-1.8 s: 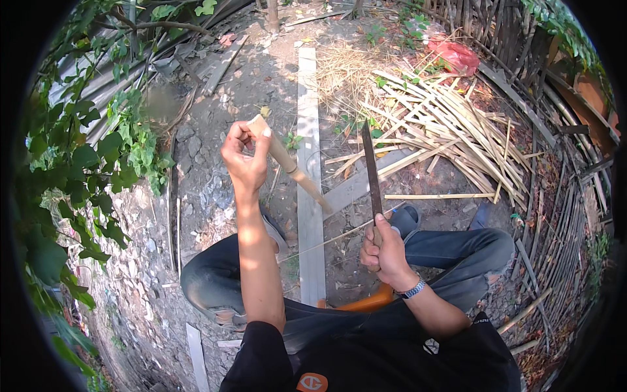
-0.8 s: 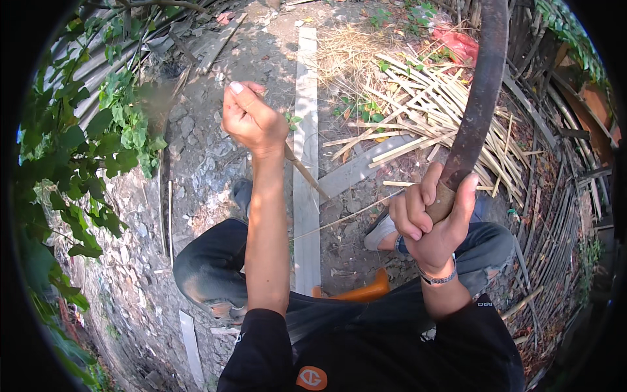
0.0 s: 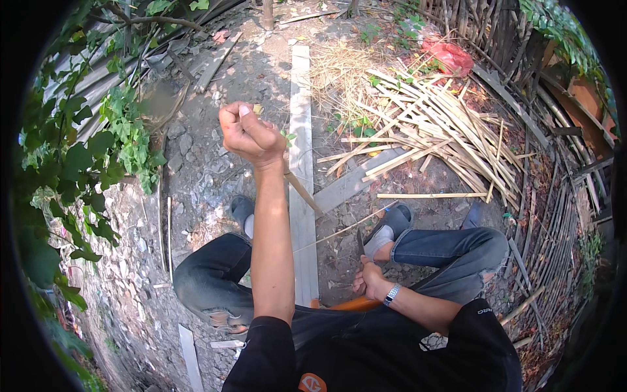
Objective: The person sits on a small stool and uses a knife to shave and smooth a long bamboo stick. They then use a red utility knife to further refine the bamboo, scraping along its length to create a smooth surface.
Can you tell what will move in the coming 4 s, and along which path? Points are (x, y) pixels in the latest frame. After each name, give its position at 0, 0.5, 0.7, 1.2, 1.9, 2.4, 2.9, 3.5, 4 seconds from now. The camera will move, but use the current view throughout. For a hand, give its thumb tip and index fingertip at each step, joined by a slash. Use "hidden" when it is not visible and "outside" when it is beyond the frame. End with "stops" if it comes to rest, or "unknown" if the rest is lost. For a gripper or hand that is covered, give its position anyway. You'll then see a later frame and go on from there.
split bamboo stick: (291, 178) (274, 165) (272, 168) (269, 174) (284, 183) (272, 183) (265, 183) (272, 169) (286, 165)
machete with wooden handle: (362, 249) (347, 149) (315, 208) (322, 162) (471, 166) (382, 138) (318, 231) (370, 228) (327, 210)
left hand: (240, 107)/(249, 106) (232, 105)/(230, 98) (226, 117)/(243, 123) (224, 114)/(245, 135) (247, 120)/(261, 140) (224, 128)/(241, 150) (211, 134)/(228, 152) (220, 119)/(238, 141) (248, 102)/(262, 128)
right hand: (363, 253)/(357, 270) (355, 190)/(339, 220) (330, 234)/(330, 257) (350, 189)/(340, 224) (456, 214)/(400, 230) (385, 174)/(367, 202) (327, 243)/(332, 261) (376, 235)/(388, 257) (323, 222)/(330, 232)

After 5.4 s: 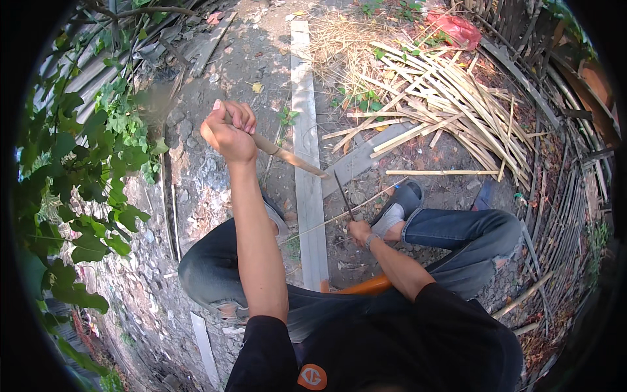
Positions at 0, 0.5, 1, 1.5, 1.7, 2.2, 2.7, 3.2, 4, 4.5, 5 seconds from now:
split bamboo stick: (277, 151) (278, 154) (275, 159) (280, 158) (269, 164) (261, 167) (259, 169) (258, 169) (262, 179) (278, 159) (277, 148)
machete with wooden handle: (346, 200) (343, 199) (345, 187) (346, 180) (349, 186) (349, 177) (342, 184) (344, 184) (355, 158) (342, 190) (339, 161)
left hand: (217, 101)/(237, 126) (212, 111)/(232, 133) (211, 120)/(229, 145) (214, 122)/(233, 146) (196, 129)/(216, 150) (189, 134)/(210, 150) (189, 137)/(209, 155) (189, 142)/(209, 161) (200, 157)/(222, 170) (254, 133)/(250, 152) (254, 108)/(249, 131)
right hand: (349, 214)/(352, 222) (347, 215)/(351, 223) (344, 213)/(345, 220) (342, 209)/(345, 215) (345, 211)/(349, 214) (347, 206)/(350, 209) (344, 209)/(346, 212) (345, 208)/(347, 213) (348, 187)/(349, 183) (346, 215)/(349, 217) (342, 185)/(349, 187)

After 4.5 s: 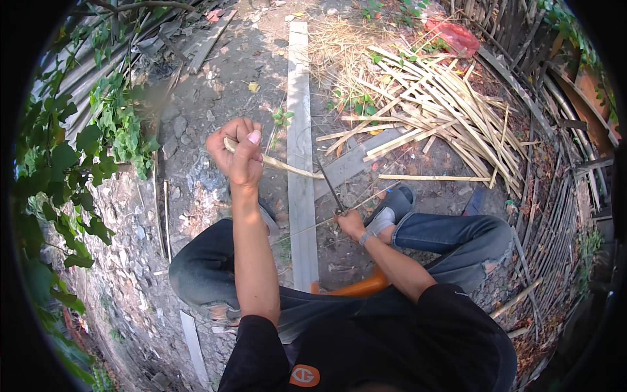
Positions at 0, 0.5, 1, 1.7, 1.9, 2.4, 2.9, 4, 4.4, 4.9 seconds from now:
split bamboo stick: (271, 161) (270, 150) (285, 156) (270, 171) (275, 161) (287, 160) (290, 156) (269, 156) (274, 154) (281, 156)
machete with wooden handle: (333, 192) (330, 163) (337, 198) (332, 177) (341, 125) (336, 192) (351, 170) (391, 127) (323, 132) (332, 189)
left hand: (249, 135)/(243, 153) (249, 109)/(243, 132) (256, 117)/(252, 137) (245, 126)/(237, 150) (250, 124)/(240, 148) (262, 111)/(252, 135) (262, 109)/(256, 128) (236, 117)/(230, 142) (238, 110)/(235, 134) (252, 118)/(245, 138)
right hand: (336, 217)/(339, 219) (333, 188)/(340, 190) (340, 218)/(341, 225) (335, 194)/(339, 198) (336, 155)/(338, 156) (340, 212)/(343, 219) (346, 191)/(349, 199) (343, 157)/(343, 168) (324, 167)/(331, 175) (335, 201)/(337, 204)

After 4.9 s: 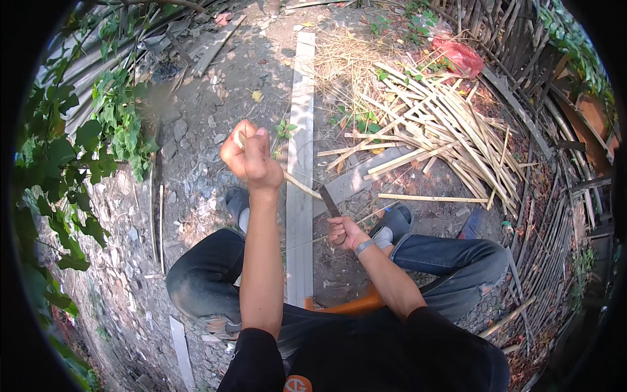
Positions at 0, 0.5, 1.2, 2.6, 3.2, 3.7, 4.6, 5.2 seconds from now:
split bamboo stick: (288, 176) (277, 178) (283, 175) (260, 165) (293, 179) (272, 179) (280, 182) (290, 186)
machete with wooden handle: (331, 206) (338, 192) (391, 139) (404, 125) (377, 174) (350, 197) (348, 191) (335, 212)
left hand: (259, 134)/(251, 155) (251, 136)/(241, 157) (253, 136)/(245, 157) (232, 138)/(225, 162) (262, 134)/(257, 154) (244, 154)/(239, 171) (253, 147)/(248, 164) (268, 142)/(264, 156)
right hand: (333, 218)/(335, 221) (335, 223)/(338, 223) (348, 180)/(349, 191) (348, 172)/(357, 188) (346, 212)/(351, 223) (352, 215)/(354, 223) (360, 209)/(350, 213) (341, 229)/(351, 237)

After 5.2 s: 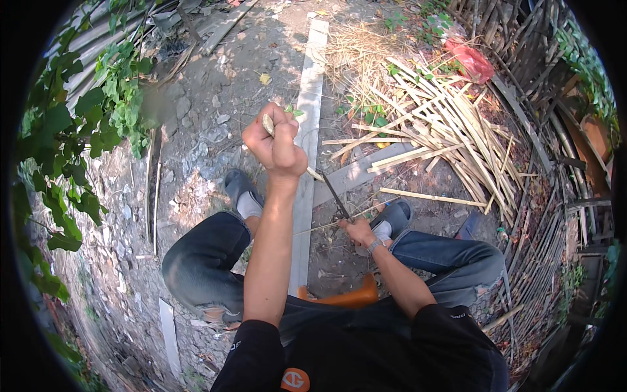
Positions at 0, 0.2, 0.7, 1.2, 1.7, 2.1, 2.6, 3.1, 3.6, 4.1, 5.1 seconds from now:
split bamboo stick: (309, 170) (306, 165) (303, 161) (303, 170) (301, 177) (301, 164) (290, 158) (285, 164) (275, 165) (286, 166) (303, 167)
machete with wooden handle: (338, 202) (370, 122) (330, 204) (402, 171) (349, 191) (420, 96) (334, 211) (361, 167) (331, 154) (329, 157) (309, 120)
left hand: (290, 121)/(285, 135) (280, 124)/(273, 137) (277, 114)/(268, 129) (273, 124)/(265, 140) (273, 136)/(261, 150) (270, 127)/(266, 143) (269, 127)/(260, 142) (253, 126)/(249, 149) (245, 135)/(239, 152) (269, 140)/(260, 157) (327, 136)/(307, 169)
right hand: (343, 220)/(351, 228) (356, 157)/(362, 171) (328, 227)/(330, 232) (349, 190)/(353, 201) (352, 210)/(359, 218) (384, 135)/(385, 150) (331, 233)/(330, 237) (362, 192)/(363, 187) (347, 198)/(352, 178) (348, 197)/(351, 176) (339, 218)/(345, 187)

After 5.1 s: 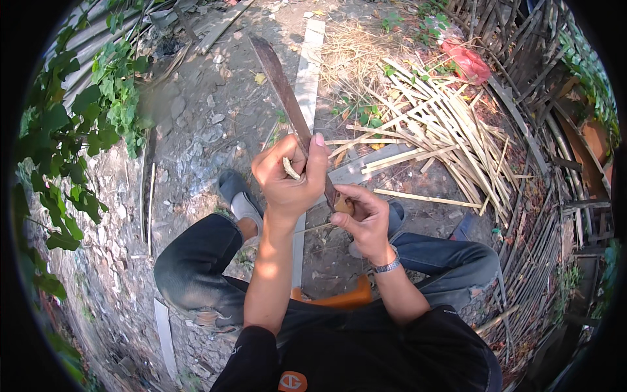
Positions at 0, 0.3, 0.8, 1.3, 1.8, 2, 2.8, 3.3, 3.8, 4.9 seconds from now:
split bamboo stick: (292, 170) (301, 171) (288, 175) (277, 173) (263, 157) (277, 166) (299, 156) (298, 160) (278, 169) (280, 170)
machete with wooden handle: (298, 122) (307, 120) (290, 126) (278, 130) (303, 166) (323, 165) (334, 176) (327, 213) (339, 192) (323, 198)
left hand: (316, 139)/(296, 172) (322, 141)/(303, 170) (310, 140)/(293, 176) (298, 137)/(288, 174) (280, 135)/(279, 159) (240, 126)/(260, 138) (267, 108)/(264, 133) (272, 102)/(270, 127) (256, 111)/(253, 137) (256, 122)/(255, 143)
right hand: (329, 220)/(335, 188) (328, 221)/(330, 191) (336, 212)/(341, 177) (326, 216)/(330, 187) (317, 218)/(319, 211) (323, 217)/(327, 216) (328, 199)/(333, 207) (330, 233)/(332, 237) (333, 223)/(340, 230) (325, 214)/(336, 219)

